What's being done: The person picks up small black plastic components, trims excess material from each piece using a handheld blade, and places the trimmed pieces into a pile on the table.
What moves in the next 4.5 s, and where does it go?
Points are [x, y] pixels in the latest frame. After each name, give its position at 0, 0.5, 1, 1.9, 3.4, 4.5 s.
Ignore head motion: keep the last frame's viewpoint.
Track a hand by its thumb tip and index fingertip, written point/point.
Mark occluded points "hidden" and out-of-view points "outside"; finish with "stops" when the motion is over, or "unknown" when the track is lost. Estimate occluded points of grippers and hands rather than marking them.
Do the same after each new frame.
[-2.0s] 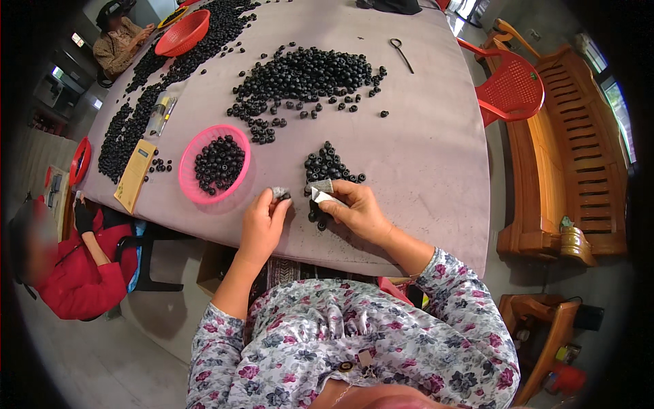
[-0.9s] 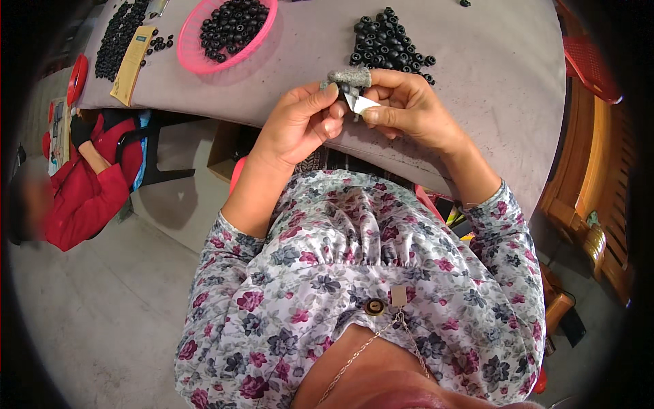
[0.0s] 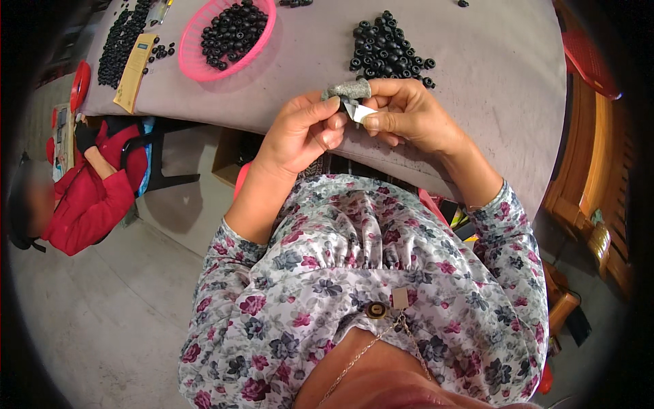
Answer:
small blade with white-wrapped handle: [361, 112] [362, 107] [354, 99] [398, 35] [384, 85] [388, 94]
black plastic bead: hidden hidden hidden [357, 41] [363, 73] [370, 84]
left hand: [328, 98]/[340, 107] [328, 90]/[340, 101] [319, 91]/[331, 96] [351, 46]/[337, 45] [355, 73]/[360, 80] [352, 79]/[364, 88]
right hand: [365, 121]/[349, 105] [367, 117]/[350, 100] [359, 110]/[340, 90] [398, 41]/[389, 33] [390, 94]/[368, 63] [393, 108]/[371, 84]

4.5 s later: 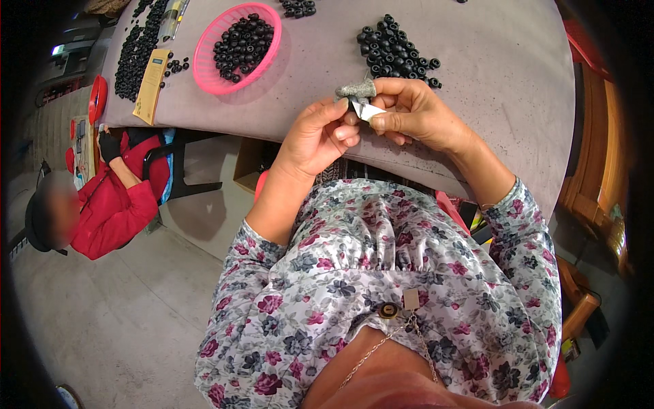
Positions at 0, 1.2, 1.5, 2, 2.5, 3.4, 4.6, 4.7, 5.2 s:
small blade with white-wrapped handle: [368, 110] [375, 110] [373, 114] [373, 114] [364, 116] [405, 111] [401, 114] [403, 114] [412, 123]
small pile of black plastic beads: [393, 53] [393, 53] [393, 53] [393, 53] [393, 53] [393, 53] [393, 53] [393, 53] [401, 65]
left hand: [336, 100]/[347, 106] [342, 100]/[358, 110] [340, 99]/[356, 107] [340, 102]/[351, 112] [332, 108]/[343, 114] outside [344, 399]/[355, 402] [328, 376]/[346, 372] [438, 12]/outside
right hand: [371, 123]/[353, 102] [379, 120]/[362, 108] [379, 126]/[359, 102] [378, 124]/[356, 103] [368, 127]/[350, 111] [410, 123]/[398, 116] [405, 128]/[393, 120] [407, 127]/[396, 121] [414, 140]/[399, 132]

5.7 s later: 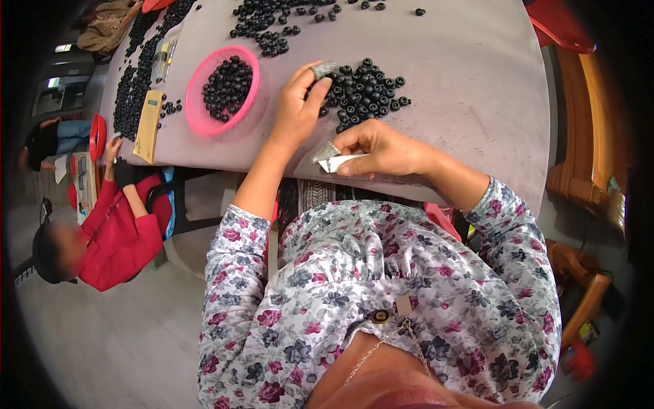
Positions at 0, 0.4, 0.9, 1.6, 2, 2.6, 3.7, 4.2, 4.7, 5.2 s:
small blade with white-wrapped handle: [337, 163] [313, 170] [312, 169] [431, 104] [454, 106] [364, 127] [313, 151] [313, 153] [313, 158] [314, 158]
black plastic bead: hidden [290, 112] [289, 111] [377, 99] [415, 97] [340, 118] [299, 146] stops
left hand: [325, 79]/[329, 69] [280, 104]/[277, 104] [290, 115]/[279, 116] [373, 101]/[370, 93] [418, 101]/[419, 92] [332, 120]/[341, 123] [288, 144]/[296, 150] [287, 145]/[298, 147] [289, 150]/[300, 152] [289, 150]/[299, 153]
right hand: [338, 175]/[330, 171] [316, 181]/[311, 177] [316, 181]/[310, 175] [436, 117]/[430, 116] [459, 117]/[443, 111] [369, 135]/[353, 125] [316, 158]/[301, 144] [316, 161]/[303, 149] [316, 167]/[301, 148] unknown

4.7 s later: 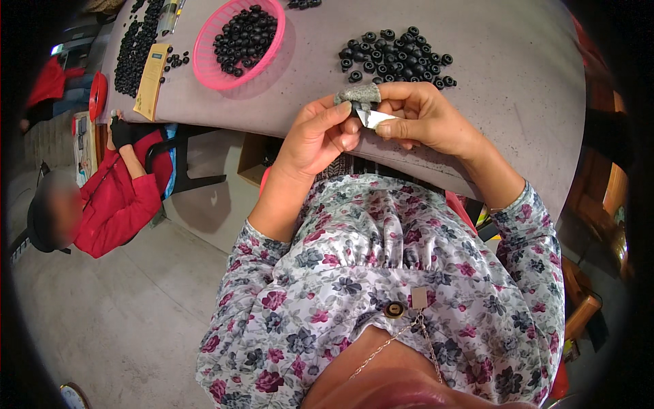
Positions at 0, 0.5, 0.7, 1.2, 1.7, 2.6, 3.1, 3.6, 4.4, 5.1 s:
small blade with white-wrapped handle: [374, 119] [375, 119] [375, 119] [375, 121] [379, 116] [374, 97] [382, 53] [387, 58] [396, 53] [383, 47]
black plastic bead: [356, 106] [356, 107] [357, 107] [359, 110] [363, 114] [334, 100] hidden hidden hidden hidden
left hand: [341, 102]/[354, 109] [340, 103]/[353, 110] [341, 103]/[354, 108] [343, 106]/[359, 110] [347, 109]/[362, 115] [315, 94]/[325, 95] [312, 60]/[302, 61] [228, 40]/[218, 45] [232, 35]/[225, 30] [330, 53]/[316, 53]

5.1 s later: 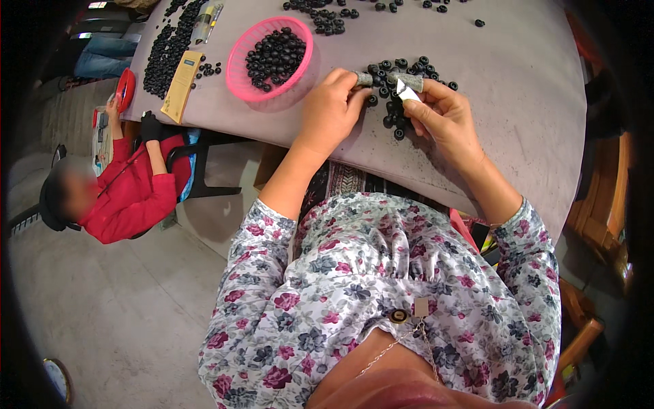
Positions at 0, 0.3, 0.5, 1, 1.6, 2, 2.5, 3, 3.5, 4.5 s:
small blade with white-wrapped handle: [407, 93] [393, 93] [379, 96] [361, 105] [395, 137] [407, 140] [413, 136] [412, 133] [413, 141] [409, 127]
black plastic bead: [369, 87] [354, 90] [341, 96] [327, 115] [377, 124] [393, 127] [399, 127] [401, 129] [400, 130] [338, 89]
left hand: [365, 90]/[354, 89] [357, 97]/[345, 87] [342, 104]/[331, 96] [327, 122]/[320, 112] [364, 121]/[372, 124] [381, 119]/[392, 130] [386, 121]/[397, 131] [389, 124]/[401, 131] [387, 124]/[398, 132] [338, 91]/[337, 88]
right hand: [405, 101]/[402, 98] [391, 102]/[393, 104] [377, 107]/[375, 102] [359, 117]/[354, 102] [398, 147]/[381, 111] [412, 148]/[394, 125] [417, 145]/[402, 128] [416, 140]/[405, 135] [417, 150]/[405, 137] [411, 137]/[398, 127]

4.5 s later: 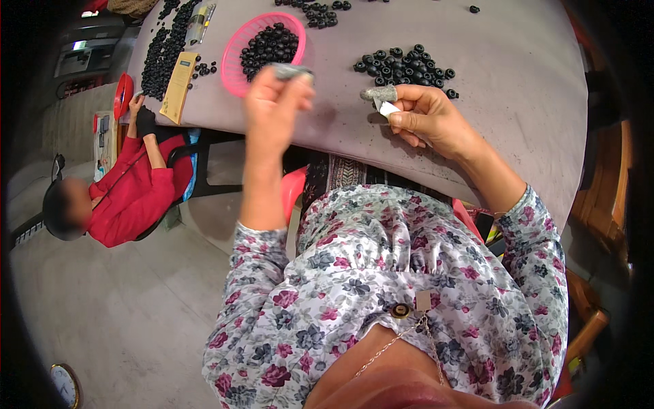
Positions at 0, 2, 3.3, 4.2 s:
small blade with white-wrapped handle: [387, 108] [400, 114] stops
left hand: [308, 78]/[308, 76] [366, 91]/[380, 104] [370, 96]/[388, 107] [371, 98]/[390, 108]
right hand: [389, 119]/[375, 109] [406, 124]/[384, 99] [406, 123]/[389, 108] [405, 123]/[389, 112]

